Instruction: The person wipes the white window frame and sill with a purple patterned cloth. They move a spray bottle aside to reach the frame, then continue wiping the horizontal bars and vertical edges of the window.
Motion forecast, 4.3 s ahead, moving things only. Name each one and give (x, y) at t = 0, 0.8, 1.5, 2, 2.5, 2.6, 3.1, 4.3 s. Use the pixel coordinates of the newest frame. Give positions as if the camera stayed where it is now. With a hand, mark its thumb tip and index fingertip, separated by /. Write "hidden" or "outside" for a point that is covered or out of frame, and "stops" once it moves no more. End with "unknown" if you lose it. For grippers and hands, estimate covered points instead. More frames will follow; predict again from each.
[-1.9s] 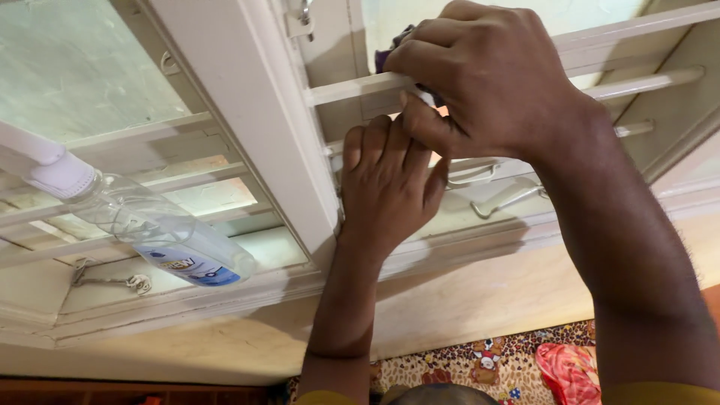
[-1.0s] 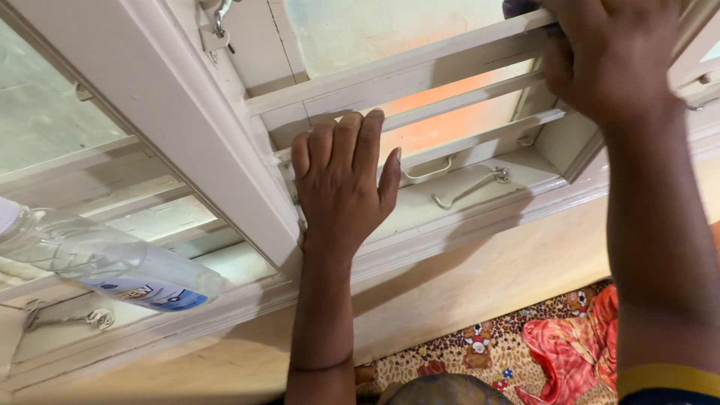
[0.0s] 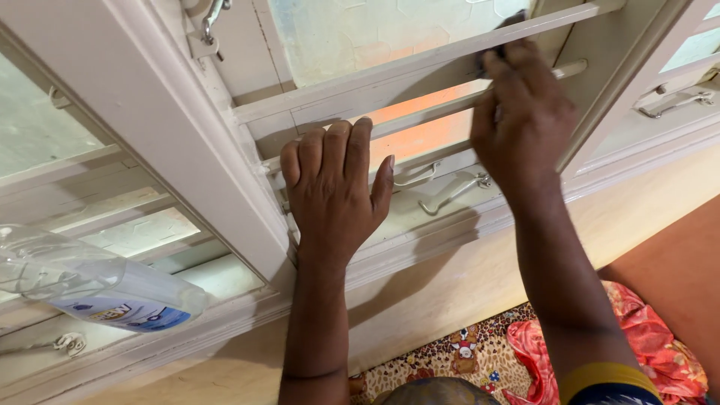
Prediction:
purple patterned cloth: (503, 43) (613, 65) (571, 62) (394, 92) (549, 72) (513, 79) (546, 73) (429, 106)
left hand: (389, 156)/(363, 121) (391, 162)/(363, 124) (393, 161)/(364, 119) (394, 159)/(364, 118) (401, 163)/(374, 123) (398, 160)/(371, 121) (384, 152)/(358, 122) (389, 232)/(370, 214)
right hand: (504, 89)/(489, 60) (609, 72)/(625, 49) (583, 86)/(582, 43) (430, 115)/(409, 100) (547, 107)/(545, 73) (510, 127)/(499, 96) (539, 110)/(547, 74) (452, 126)/(427, 100)

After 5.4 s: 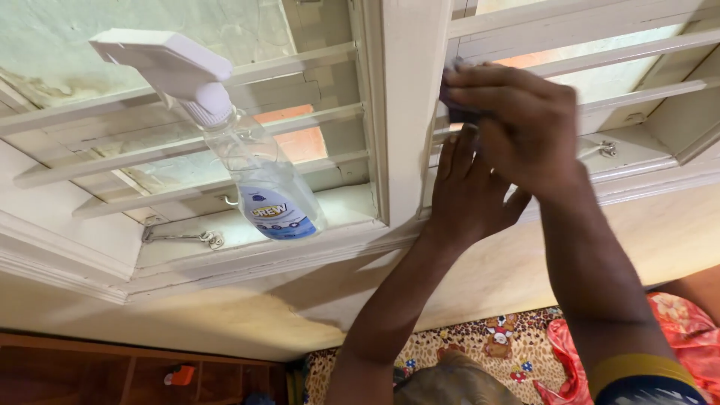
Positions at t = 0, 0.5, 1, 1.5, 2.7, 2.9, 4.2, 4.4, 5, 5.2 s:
purple patterned cloth: (457, 97) (431, 127) (455, 118) (668, 80) (498, 69) (495, 81) (592, 149) (657, 131) (623, 87) (578, 97)
left hand: (529, 184)/(516, 136) (536, 177)/(510, 130) (532, 181)/(510, 125) (532, 178)/(503, 158) (509, 183)/(501, 166) (501, 193)/(491, 183) (490, 207)/(475, 211) (486, 203)/(472, 210) (496, 195)/(482, 203) (499, 193)/(487, 199)
right hand: (491, 104)/(463, 89) (458, 155)/(438, 126) (491, 140)/(470, 131) (685, 100)/(695, 70) (507, 99)/(492, 84) (504, 96)/(496, 86) (613, 158)/(622, 137) (659, 143)/(689, 113) (598, 128)/(604, 96) (563, 137)/(557, 117)

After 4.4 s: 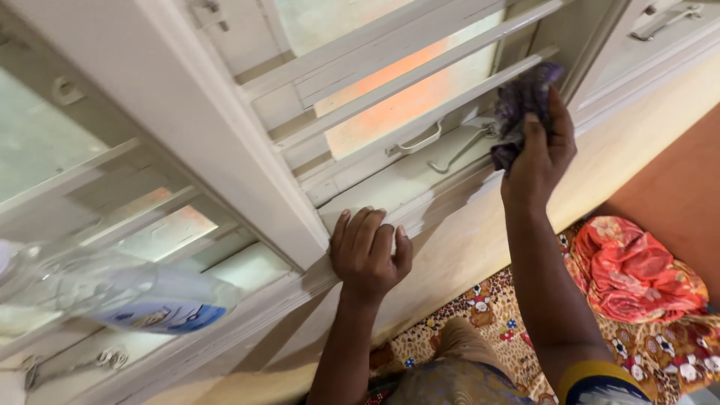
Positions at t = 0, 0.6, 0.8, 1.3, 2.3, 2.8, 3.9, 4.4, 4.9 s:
purple patterned cloth: (522, 107) (480, 79) (444, 100) (530, 50) (376, 125) (543, 67) (365, 173) (344, 187) (344, 191)
left hand: (396, 226)/(388, 233) (401, 216)/(394, 224) (403, 213)/(397, 219) (400, 213)/(394, 221) (402, 215)/(395, 222) (400, 212)/(396, 222) (403, 233)/(398, 241) (400, 240)/(394, 245) (399, 247)/(394, 250)
right hand: (527, 118)/(541, 86) (474, 120)/(467, 91) (445, 139)/(432, 124) (560, 58)/(542, 41) (410, 127)/(394, 121) (556, 84)/(547, 61) (393, 175)/(377, 170) (373, 202)/(352, 193) (374, 193)/(352, 189)

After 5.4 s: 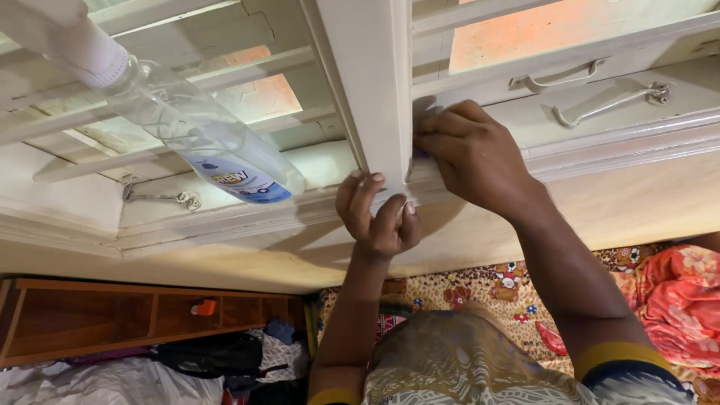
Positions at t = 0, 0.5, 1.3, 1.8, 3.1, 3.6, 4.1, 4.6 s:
purple patterned cloth: (423, 135) (431, 134) (420, 187) (417, 127) (503, 114) (510, 134) (551, 149) (639, 126)
left hand: (407, 206)/(398, 201) (412, 210)/(401, 203) (413, 213)/(402, 205) (411, 211)/(400, 204) (409, 211)/(400, 204) (405, 213)/(398, 207) (463, 240)/(454, 230) (577, 176)/(582, 117)
right hand: (438, 151)/(418, 143) (458, 158)/(439, 142) (443, 189)/(427, 180) (434, 145)/(424, 128) (510, 146)/(493, 128) (515, 168)/(500, 154) (579, 174)/(562, 157) (678, 162)/(655, 146)

